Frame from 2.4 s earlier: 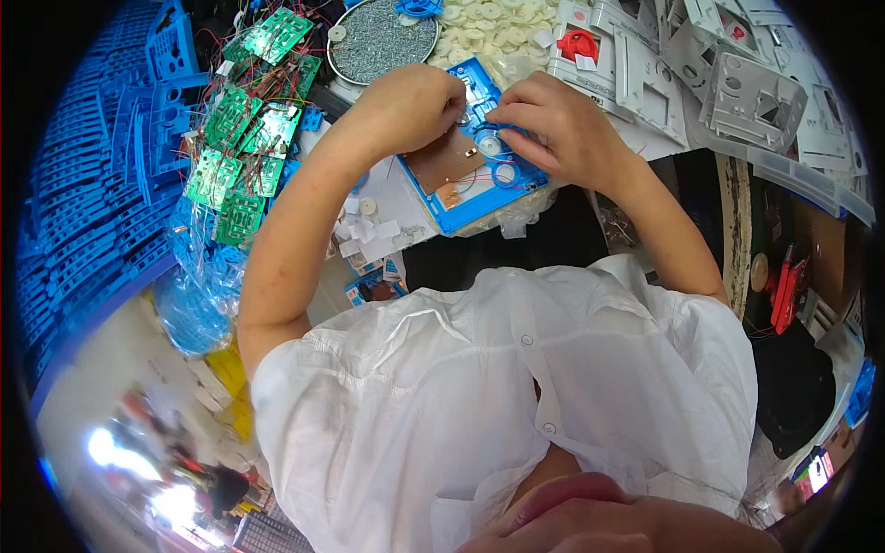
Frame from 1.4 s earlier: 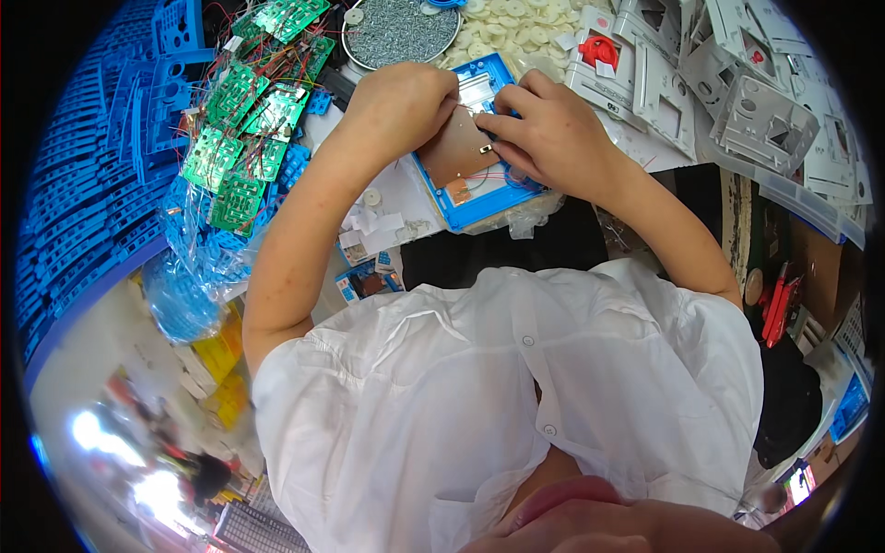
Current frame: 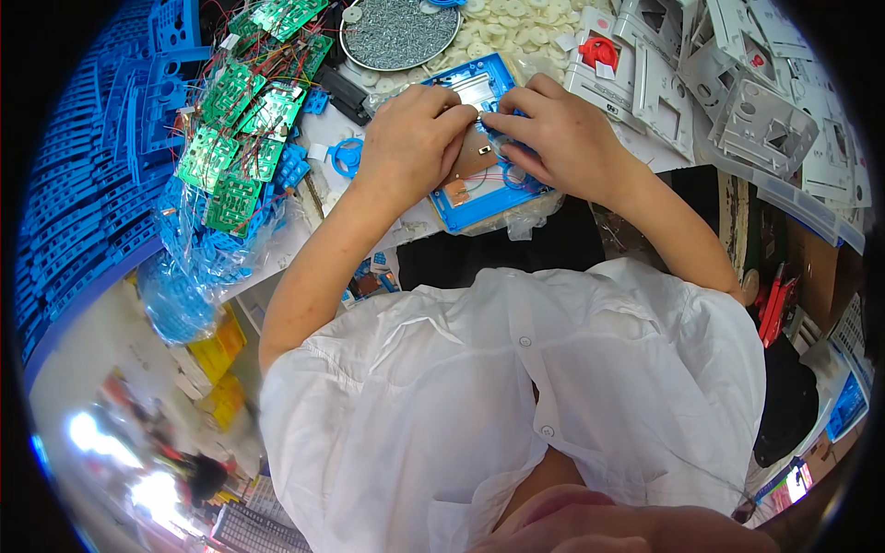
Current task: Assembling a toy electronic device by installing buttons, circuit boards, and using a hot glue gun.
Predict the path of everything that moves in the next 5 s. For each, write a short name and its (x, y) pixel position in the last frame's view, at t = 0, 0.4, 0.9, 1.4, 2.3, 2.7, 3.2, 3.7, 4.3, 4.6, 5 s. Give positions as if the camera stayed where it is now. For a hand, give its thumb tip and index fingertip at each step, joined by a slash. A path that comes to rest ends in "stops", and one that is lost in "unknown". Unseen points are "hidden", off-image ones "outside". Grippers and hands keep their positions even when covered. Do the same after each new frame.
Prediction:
right hand: (513, 146)/(495, 123) (510, 144)/(497, 127) (554, 169)/(542, 143) (548, 175)/(541, 150) (606, 238)/(610, 224) (612, 260)/(617, 246) (587, 251)/(589, 235) (577, 252)/(580, 234) (557, 257)/(559, 237) (533, 244)/(528, 230) (564, 181)/(561, 153)

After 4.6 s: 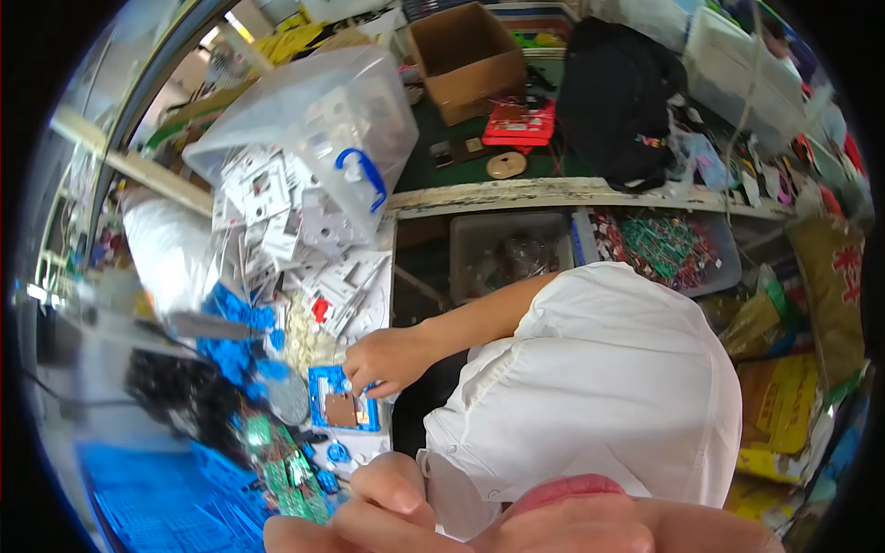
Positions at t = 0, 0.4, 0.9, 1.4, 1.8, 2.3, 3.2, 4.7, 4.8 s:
left hand: outside (324, 541)/(276, 540) (387, 431)/(359, 434) (399, 427)/(380, 425) (345, 432)/(321, 437) (334, 416)/(330, 416) (392, 416)/(349, 401) (334, 404)/(328, 410) (332, 408)/(326, 413)
right hand: (372, 397)/(364, 397) (356, 367)/(343, 364) (367, 376)/(341, 368) (365, 391)/(338, 384) (343, 385)/(328, 380) (342, 406)/(331, 410) (326, 387)/(318, 385) (323, 391)/(309, 395) (319, 383)/(306, 388)

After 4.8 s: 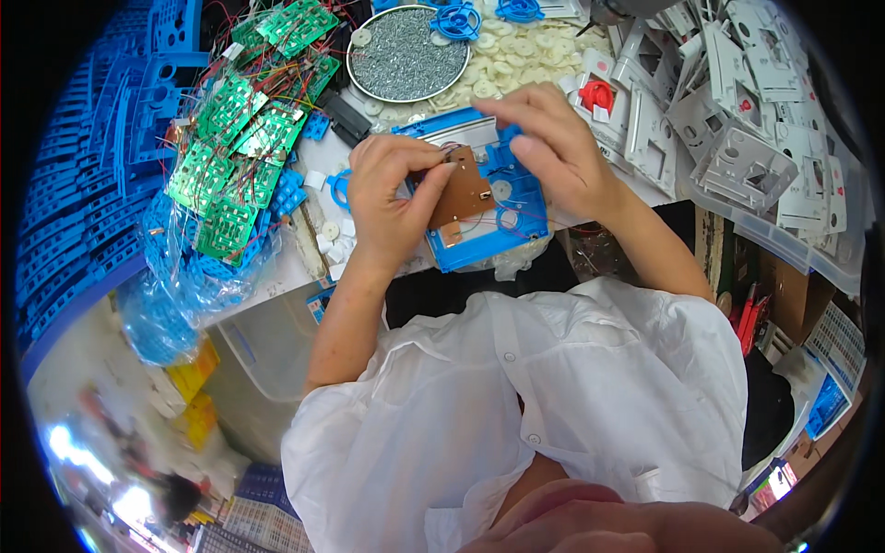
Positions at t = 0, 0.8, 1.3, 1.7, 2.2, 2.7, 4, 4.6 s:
brown circuit board with wires: (455, 188) (458, 185) (456, 182) (455, 182) (459, 181) (460, 182) (454, 166) (457, 163)
left hand: (450, 167)/(438, 165) (438, 169)/(431, 163) (430, 168)/(423, 162) (424, 158)/(421, 150) (436, 163)/(434, 157) (444, 163)/(440, 158) (441, 182)/(436, 175) (441, 183)/(439, 175)
right hand: (513, 156)/(480, 113) (545, 150)/(527, 113) (663, 97)/(664, 63) (546, 104)/(541, 79) outside outside (511, 204)/(499, 160) (503, 208)/(488, 164)

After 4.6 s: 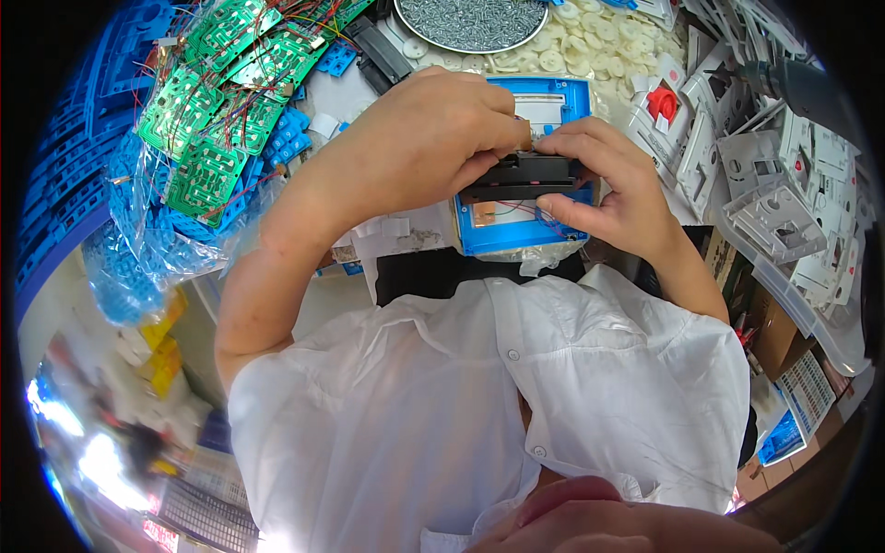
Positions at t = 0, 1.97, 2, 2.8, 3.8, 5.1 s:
right hand: (549, 202)/(545, 150) (541, 208)/(524, 157) (540, 208)/(524, 157) (539, 211)/(522, 153) (537, 209)/(521, 152) (543, 205)/(514, 166)

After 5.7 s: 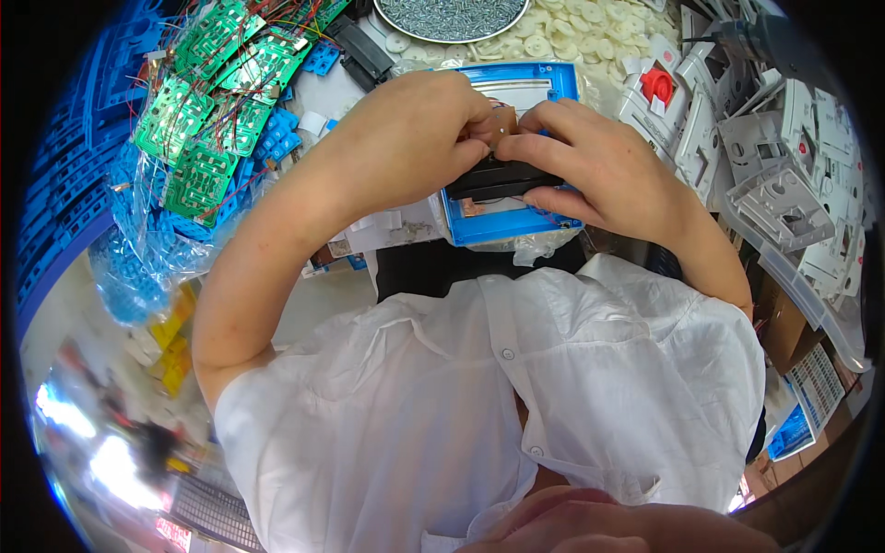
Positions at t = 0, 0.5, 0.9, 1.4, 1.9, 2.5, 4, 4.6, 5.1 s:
right hand: (540, 193)/(510, 151) (538, 194)/(513, 143) (534, 195)/(516, 145) (533, 196)/(512, 141) (537, 195)/(507, 153) (532, 191)/(506, 151) (537, 198)/(529, 150) (525, 199)/(522, 150) (526, 199)/(498, 158)

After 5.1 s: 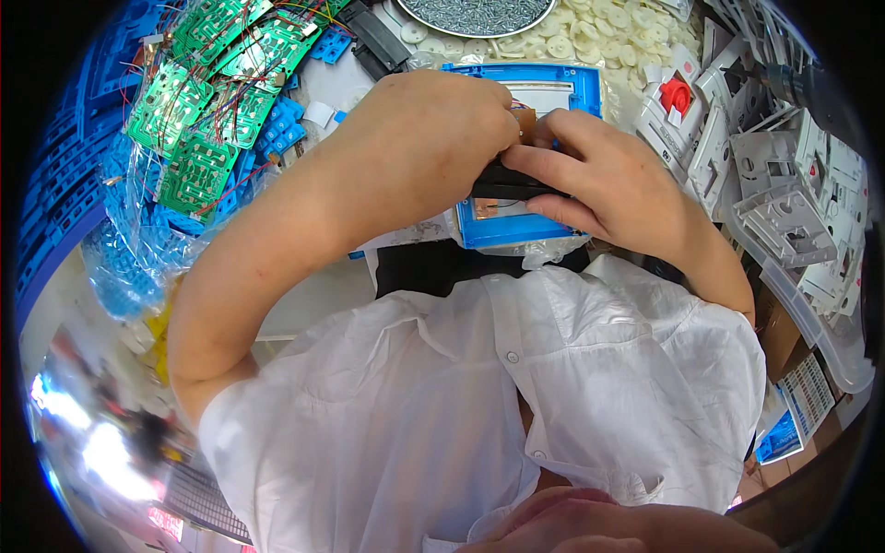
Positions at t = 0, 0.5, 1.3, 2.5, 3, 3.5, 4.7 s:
brown circuit board with wires: (521, 127) (512, 132) (498, 143) stops
black plastic module: (512, 180) (509, 177) (501, 173) (507, 168) (500, 163) (500, 163) (511, 160)
left hand: (492, 151)/(483, 145) (484, 148)/(473, 142) (465, 148)/(456, 142) (491, 70)/(489, 61) outside (529, 144)/(533, 131) (486, 200)/(478, 156)
right hand: (541, 205)/(516, 162) (539, 211)/(514, 158) (530, 205)/(520, 151) (542, 199)/(529, 135) unknown

